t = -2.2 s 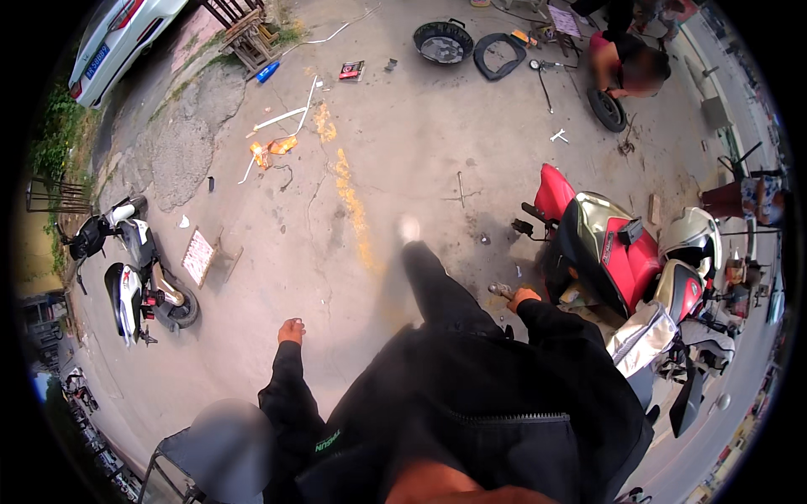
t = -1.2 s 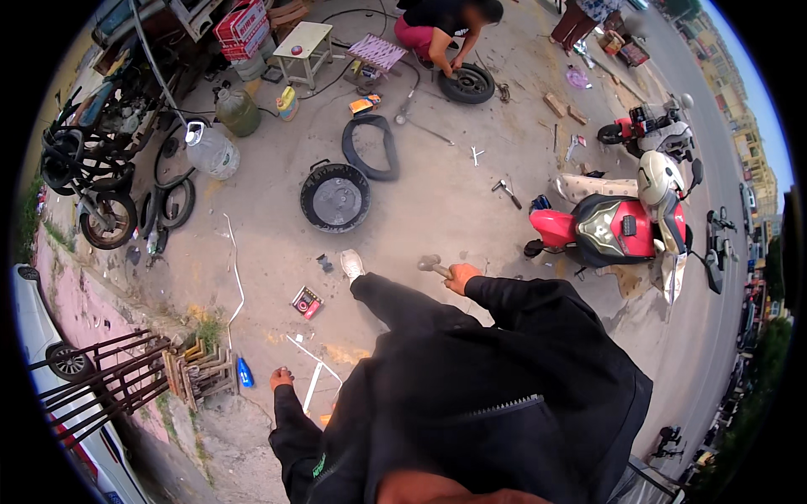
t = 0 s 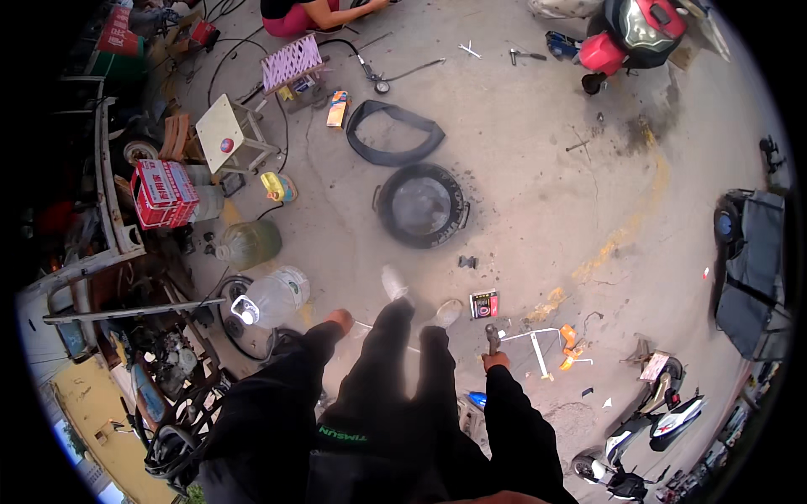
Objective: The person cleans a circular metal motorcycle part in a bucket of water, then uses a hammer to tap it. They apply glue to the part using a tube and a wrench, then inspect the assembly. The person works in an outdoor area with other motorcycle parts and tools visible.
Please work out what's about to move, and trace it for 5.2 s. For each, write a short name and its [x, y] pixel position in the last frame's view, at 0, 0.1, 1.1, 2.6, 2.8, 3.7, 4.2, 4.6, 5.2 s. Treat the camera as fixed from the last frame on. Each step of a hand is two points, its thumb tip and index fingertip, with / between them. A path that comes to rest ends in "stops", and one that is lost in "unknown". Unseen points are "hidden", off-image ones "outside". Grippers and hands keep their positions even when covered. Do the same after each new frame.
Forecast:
ball-peen hammer with wooden handle: [493, 343] [485, 352] [486, 273] [493, 296] [494, 291] [488, 303] [489, 298] [497, 291] [523, 285]
round metal brake plate with lever: hidden hidden [421, 206] [492, 237] [504, 239] [489, 247] stops
black two-handled basin: [421, 205] [421, 205] [421, 205] [421, 205] [421, 205] [437, 221] stops
left hand: [352, 321]/[348, 322] [356, 320]/[350, 316] [415, 208]/[413, 190] [504, 232]/[500, 227] [509, 238]/[506, 233] [485, 248]/[488, 240] [476, 250]/[484, 245] stops
right hand: [483, 356]/[490, 360] [474, 360]/[484, 363] [485, 280]/[491, 283] [490, 299]/[491, 307] [489, 299]/[495, 302] [435, 245]/[443, 233] [481, 296]/[490, 296] [494, 295]/[496, 299] [514, 283]/[513, 287]

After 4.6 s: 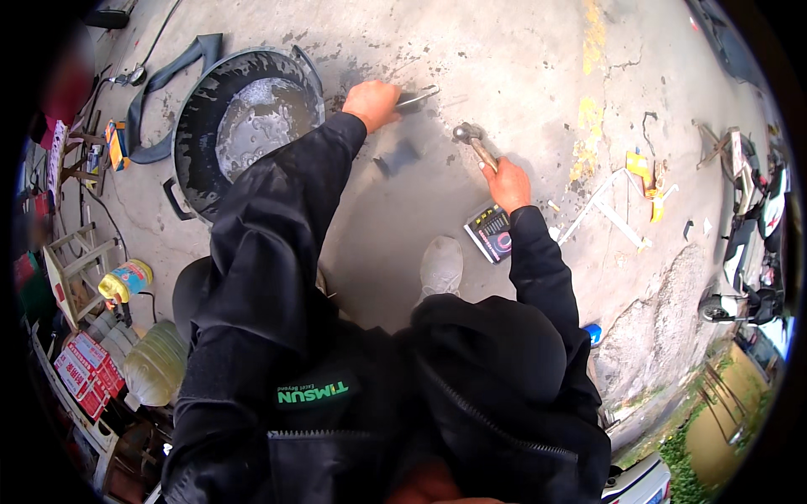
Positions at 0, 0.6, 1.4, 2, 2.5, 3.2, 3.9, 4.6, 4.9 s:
ball-peen hammer with wooden handle: [483, 152] [521, 76] [484, 138] [481, 171] [476, 166] [456, 118] [461, 116] [463, 162] [466, 157]
round metal brake plate with lever: [403, 102] [396, 103] [400, 112] [415, 133] [403, 119] [411, 105] [394, 114] [375, 124] [401, 114]
left hand: [394, 115]/[390, 100] [390, 117]/[385, 103] [399, 131]/[391, 110] [421, 147]/[407, 99] [404, 124]/[403, 110] [409, 115]/[404, 109] [398, 119]/[393, 105] [364, 124]/[358, 119] [387, 115]/[385, 106]
right hand: [484, 165]/[493, 170] [495, 96]/[502, 111] [473, 144]/[472, 156] [471, 182]/[480, 193] [469, 176]/[477, 187] [452, 133]/[471, 140] [454, 132]/[464, 144] [456, 172]/[467, 180] [459, 169]/[468, 179]

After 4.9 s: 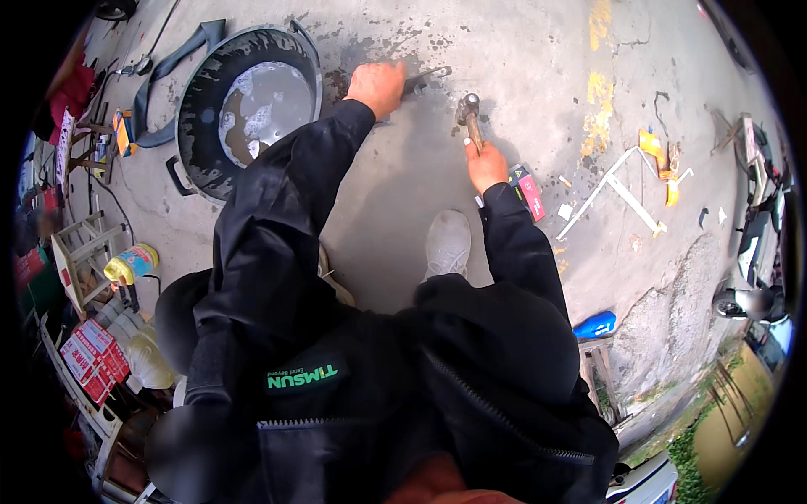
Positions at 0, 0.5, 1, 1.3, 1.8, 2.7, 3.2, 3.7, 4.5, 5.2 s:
ball-peen hammer with wooden handle: [474, 130] [479, 7] outside [460, 102] [474, 106] [481, 129] [485, 141] stops
round metal brake plate with lever: [406, 86] [406, 78] [400, 88] [413, 101] [417, 100] [241, 21] [281, 109] [282, 108] [242, 99] [331, 15]
left hand: [392, 87]/[389, 77] [391, 86]/[390, 83] [390, 91]/[384, 88] [399, 105]/[402, 96] [401, 104]/[402, 94] [220, 32]/[209, 49] [274, 101]/[253, 93] [271, 92]/[259, 99] [216, 90]/[229, 91] [327, 25]/[320, 10]
right hand: [467, 142]/[477, 154] [454, 37]/[485, 50] [489, 13]/[510, 39] [458, 102]/[472, 112] [476, 112]/[477, 127] [266, 16]/[276, 21] [295, 139]/[306, 131] [294, 134]/[308, 125] [282, 95]/[272, 85] outside

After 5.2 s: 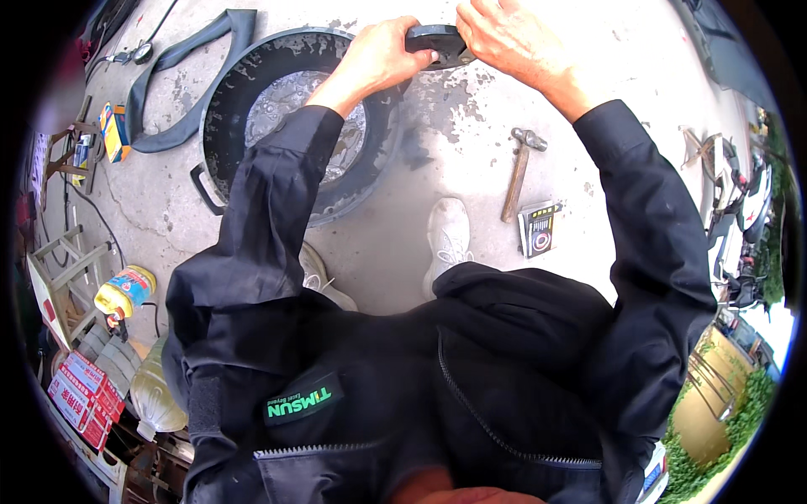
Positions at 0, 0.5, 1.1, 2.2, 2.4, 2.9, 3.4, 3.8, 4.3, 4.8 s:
ball-peen hammer with wooden handle: [518, 173] [518, 173] [537, 159] [502, 140] [522, 135] [505, 137] stops
round metal brake plate with lever: [436, 45] [466, 79] [485, 96] [461, 102] [474, 101] [285, 107] [305, 119] [311, 116] [290, 125] [295, 124]
left hand: [429, 55]/[416, 34] [470, 91]/[464, 81] [487, 107]/[477, 101] [469, 116]/[463, 112] [483, 103]/[479, 98] [282, 125]/[304, 107] [309, 147]/[304, 104] [313, 146]/[304, 95] [281, 150]/[287, 101] [290, 118]/[263, 107]
right hand: [481, 37]/[479, 27] [527, 72]/[521, 43] [531, 167]/[534, 175] [499, 149]/[496, 161] [512, 146]/[514, 153] [384, 99]/[383, 76] [351, 105]/[358, 97] [323, 88]/[324, 85] [346, 118]/[358, 116] [335, 115]/[335, 102]

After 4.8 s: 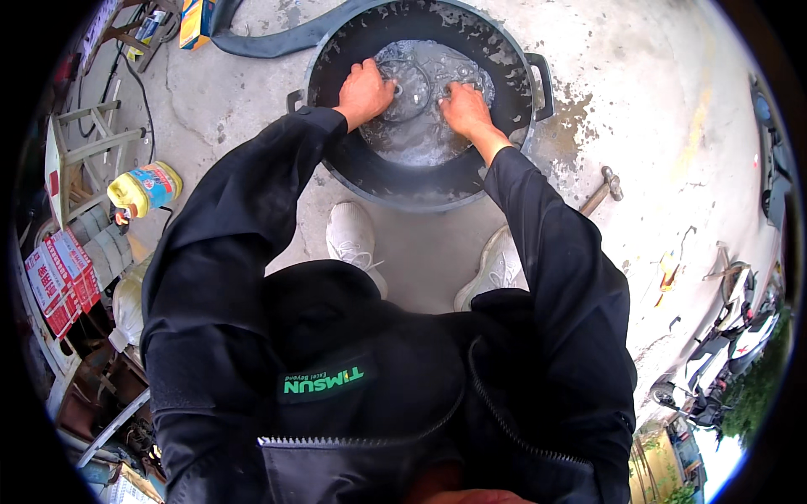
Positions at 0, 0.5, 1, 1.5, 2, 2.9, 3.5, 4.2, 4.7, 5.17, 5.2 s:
round metal brake plate with lever: [401, 89] [390, 97] [443, 63] [428, 92] [504, 12] [463, 72] [435, 100] [449, 70] [443, 92] [438, 78] [440, 77]
left hand: [401, 83]/[373, 57] [424, 74]/[406, 62] [449, 78]/[448, 49] [465, 75]/[470, 46] outside/[440, 59] [417, 52]/[410, 95] [392, 81]/[382, 86] [390, 58]/[394, 82] [394, 68]/[387, 103] [401, 65]/[404, 95] [399, 67]/[399, 100]
right hand: [445, 100]/[448, 86] [416, 124]/[413, 127] [444, 92]/[467, 51] [437, 96]/[448, 95] [524, 50]/[510, 58] [467, 96]/[474, 107] [432, 115]/[438, 125] [429, 90]/[438, 102] [455, 104]/[459, 117] [442, 84]/[446, 96] [449, 91]/[455, 102]

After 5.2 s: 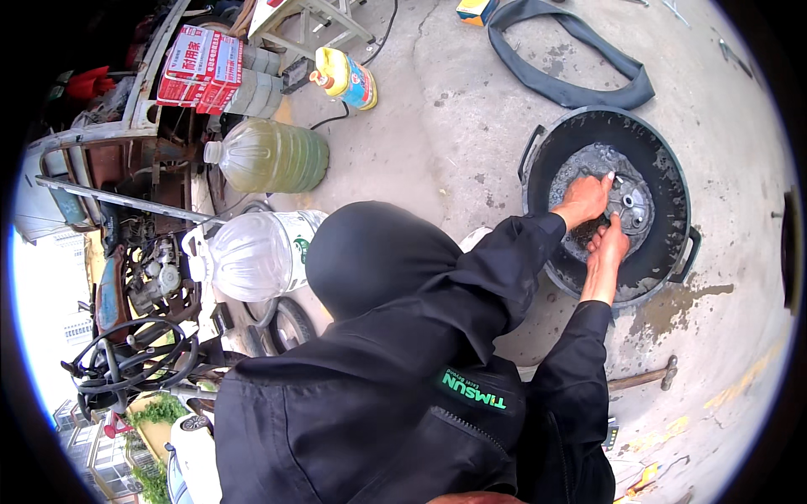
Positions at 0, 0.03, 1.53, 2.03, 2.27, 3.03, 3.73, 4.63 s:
round metal brake plate with lever: [625, 202] [628, 203] [612, 219] [634, 194] [636, 202] [621, 181] [668, 148] [668, 167]
left hand: [612, 172]/[594, 195] [609, 173]/[588, 196] [588, 195]/[569, 188] [610, 168]/[611, 193] [609, 156]/[589, 180] [645, 158]/[582, 126] [664, 142]/[614, 141] [666, 174]/[653, 100]
right hand: [625, 208]/[621, 220] [626, 217]/[624, 228] [611, 231]/[609, 239] [621, 211]/[622, 217] [633, 214]/[634, 216] [618, 204]/[612, 218] [656, 170]/[645, 177] [652, 174]/[643, 180]

